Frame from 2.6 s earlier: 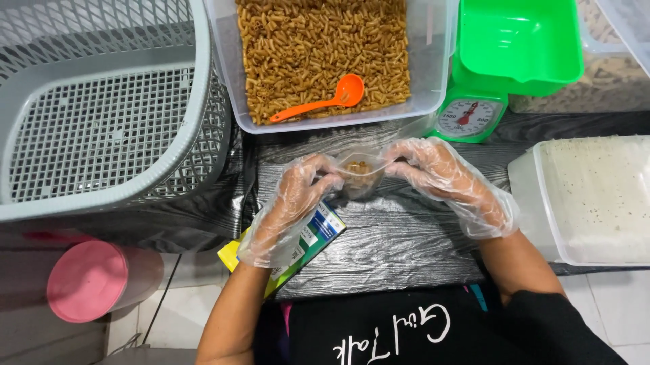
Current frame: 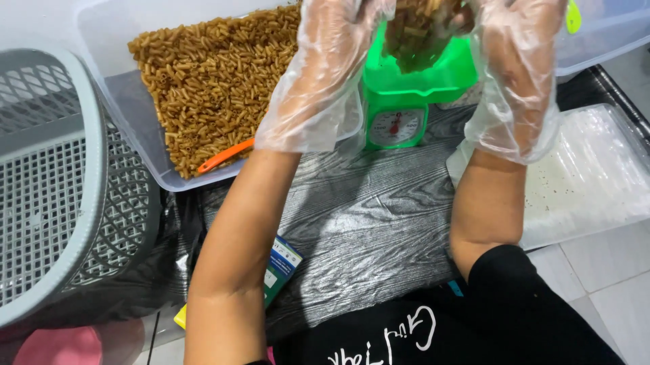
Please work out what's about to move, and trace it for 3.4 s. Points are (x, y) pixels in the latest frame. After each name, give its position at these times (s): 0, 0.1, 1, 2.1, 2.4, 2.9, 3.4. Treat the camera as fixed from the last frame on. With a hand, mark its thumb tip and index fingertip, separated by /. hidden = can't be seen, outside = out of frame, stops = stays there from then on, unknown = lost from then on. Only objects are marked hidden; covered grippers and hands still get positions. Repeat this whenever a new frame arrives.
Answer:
small clear zip bag of macaroni snack: (418, 30) (413, 44) (318, 162) (312, 157) (315, 153) (318, 152) (302, 144)
right hand: outside outside (302, 111)/(323, 122) (285, 106)/(326, 118) (292, 100)/(328, 112) (306, 98)/(332, 114) (310, 90)/(325, 111)

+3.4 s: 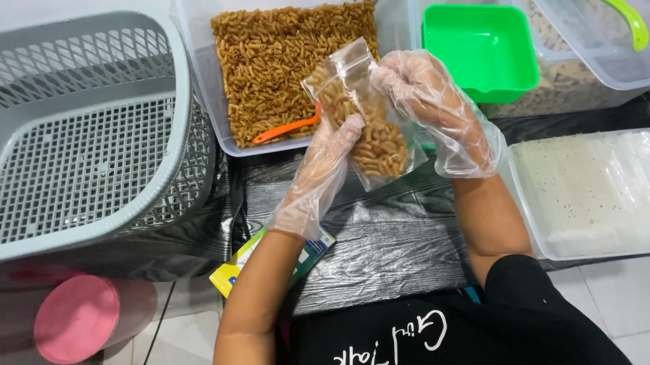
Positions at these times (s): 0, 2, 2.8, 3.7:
small clear zip bag of macaroni snack: (366, 120) (478, 41) (482, 39) (370, 107)
left hand: (357, 119)/(350, 90) (476, 13)/outside (453, 21)/outside (343, 97)/(348, 71)
right hand: (378, 72)/(388, 93) (526, 42)/(544, 33) (543, 15)/(560, 1) (407, 52)/(411, 64)

